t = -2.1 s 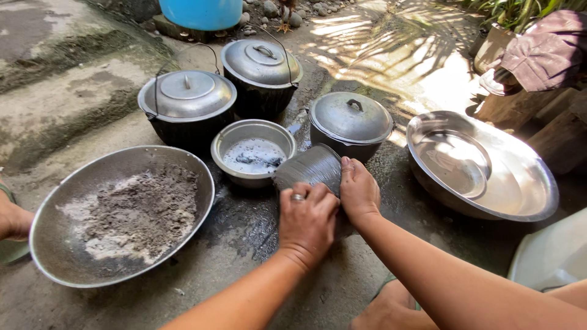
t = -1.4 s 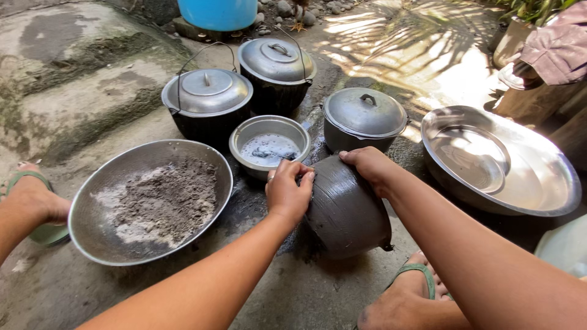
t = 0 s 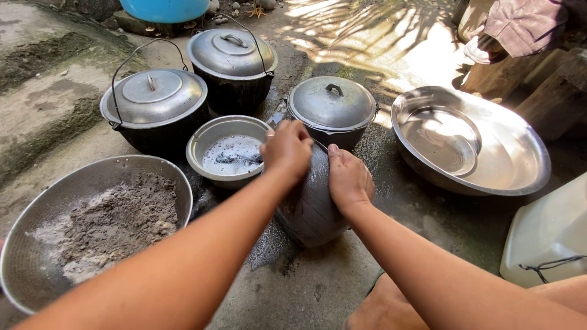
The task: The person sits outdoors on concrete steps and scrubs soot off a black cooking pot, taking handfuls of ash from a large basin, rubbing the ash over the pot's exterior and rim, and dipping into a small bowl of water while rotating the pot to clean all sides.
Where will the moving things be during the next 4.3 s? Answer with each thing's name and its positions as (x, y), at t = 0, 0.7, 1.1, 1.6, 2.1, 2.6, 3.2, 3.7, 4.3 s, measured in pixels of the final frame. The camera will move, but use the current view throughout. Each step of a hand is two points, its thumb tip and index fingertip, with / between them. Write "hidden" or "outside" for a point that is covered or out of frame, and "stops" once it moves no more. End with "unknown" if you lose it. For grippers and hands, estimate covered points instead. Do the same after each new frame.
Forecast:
left hand: (311, 141)/(306, 141) (321, 153)/(316, 151) (319, 152)/(315, 151) (311, 139)/(306, 140) (302, 132)/(297, 134) (302, 139)/(298, 140) (299, 134)/(294, 136) (310, 139)/(305, 139) (305, 134)/(300, 135)

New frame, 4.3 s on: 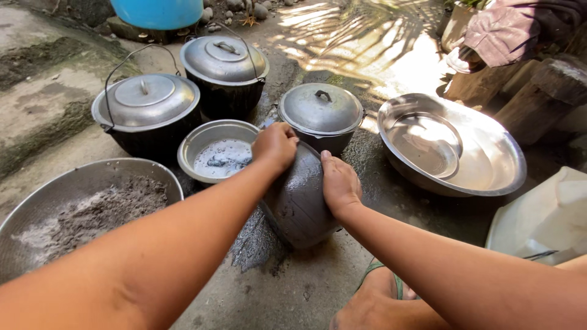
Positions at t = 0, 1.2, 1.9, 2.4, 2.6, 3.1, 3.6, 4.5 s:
left hand: (297, 137)/(293, 138) (290, 138)/(287, 140) (289, 153)/(284, 151) (270, 151)/(266, 152) (297, 182)/(293, 179) (295, 184)/(295, 182) (274, 162)/(271, 164) (295, 178)/(294, 170)
right hand: (326, 151)/(322, 160) (321, 148)/(318, 163) (319, 145)/(318, 164) (314, 143)/(314, 164) (314, 140)/(315, 160) (315, 143)/(316, 161) (315, 151)/(304, 167) (299, 146)/(306, 158)

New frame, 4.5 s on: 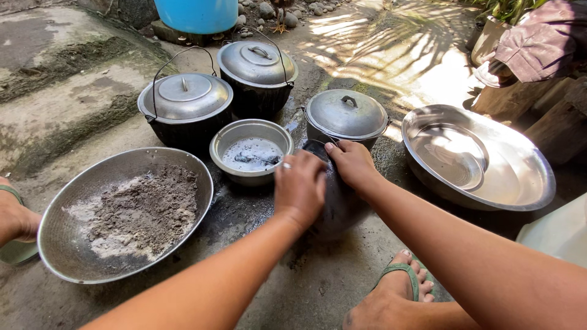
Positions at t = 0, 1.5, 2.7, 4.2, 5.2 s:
soot-blackened lidless cooking pot: (335, 194) (325, 193) (322, 192) (334, 195) (329, 203)
left hand: (323, 174)/(322, 166) (316, 138)/(311, 140) (315, 136)/(308, 137) (337, 176)/(336, 171) (310, 172)/(308, 167)
right hand: (327, 144)/(333, 157) (347, 148)/(347, 162) (346, 148)/(346, 161) (344, 147)/(334, 140) (321, 144)/(318, 145)

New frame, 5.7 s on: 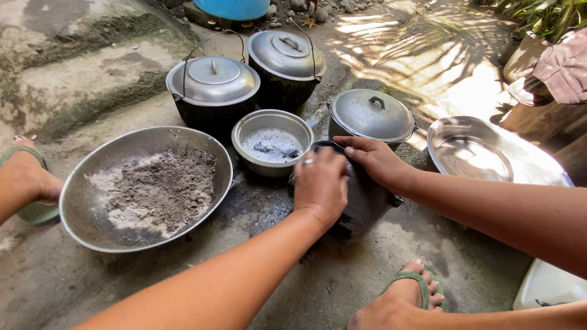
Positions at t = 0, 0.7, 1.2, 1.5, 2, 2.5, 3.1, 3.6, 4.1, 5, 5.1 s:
soot-blackened lidless cooking pot: (353, 194) (334, 194) (342, 196) (340, 195) (338, 193) (337, 195) (339, 192) (333, 193) (346, 195) (348, 195) (352, 196)
left hand: (339, 178)/(336, 171) (309, 146)/(304, 148) (321, 150)/(316, 150) (316, 156)/(312, 158) (311, 151)/(308, 152) (314, 144)/(309, 145) (310, 145)/(307, 147) (302, 150)/(302, 150) (334, 149)/(331, 148) (323, 145)/(320, 146) (329, 152)/(326, 153)
right hand: (344, 150)/(332, 140) (347, 154)/(337, 143) (346, 153)/(337, 143) (343, 154)/(332, 146) (344, 153)/(335, 146) (346, 154)/(336, 147) (352, 155)/(340, 146) (353, 160)/(339, 152) (350, 147)/(340, 141) (361, 148)/(351, 144) (362, 147)/(354, 144)

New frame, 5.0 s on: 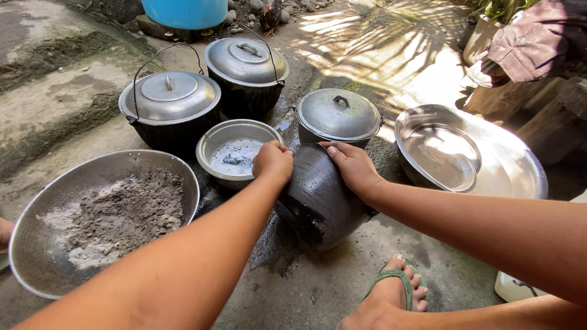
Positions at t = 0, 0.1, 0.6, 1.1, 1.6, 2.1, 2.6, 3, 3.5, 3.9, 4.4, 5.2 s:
soot-blackened lidless cooking pot: (323, 197) (328, 197) (306, 213) (317, 215) (315, 213) (320, 215) (316, 213) (307, 213) (313, 214) (319, 215) (309, 212) (314, 212)
left hand: (292, 150)/(290, 151) (299, 156)/(297, 158) (255, 174)/(253, 176) (294, 192)/(292, 189) (295, 193)/(294, 189) (299, 187)/(298, 184) (284, 174)/(282, 174) (265, 175)/(264, 176) (275, 173)/(273, 173) (297, 182)/(295, 180) (257, 186)/(258, 187) (305, 166)/(301, 165)
right hand: (330, 149)/(320, 146) (330, 147)/(323, 145) (306, 164)/(318, 177) (300, 160)/(303, 173) (302, 156)/(302, 168) (310, 162)/(309, 172) (311, 161)/(310, 172) (310, 160)/(308, 171) (311, 160)/(308, 173) (309, 160)/(311, 172) (309, 159)/(306, 169) (312, 155)/(306, 165)

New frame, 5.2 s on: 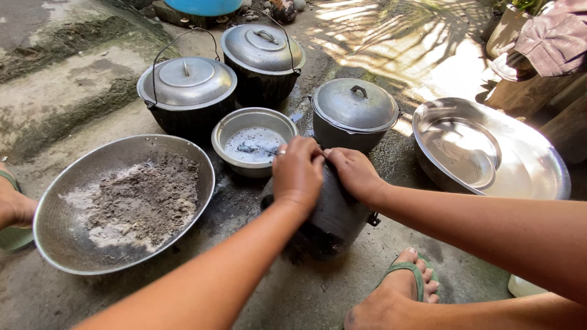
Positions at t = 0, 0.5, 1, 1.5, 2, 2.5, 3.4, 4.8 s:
soot-blackened lidless cooking pot: (328, 207) (328, 209) (324, 207) (318, 206) (313, 204) (321, 205) (330, 186) (334, 186)
left hand: (320, 161)/(317, 159) (313, 160)/(312, 161) (303, 158)/(301, 158) (291, 154)/(291, 155) (291, 146)/(290, 148) (292, 158)/(292, 156) (255, 174)/(264, 174) (371, 91)/(366, 109)
right hand: (329, 150)/(322, 160) (328, 152)/(323, 162) (332, 155)/(326, 168) (329, 155)/(324, 170) (330, 153)/(323, 166) (331, 152)/(327, 169) (351, 138)/(341, 151) (333, 146)/(333, 148)

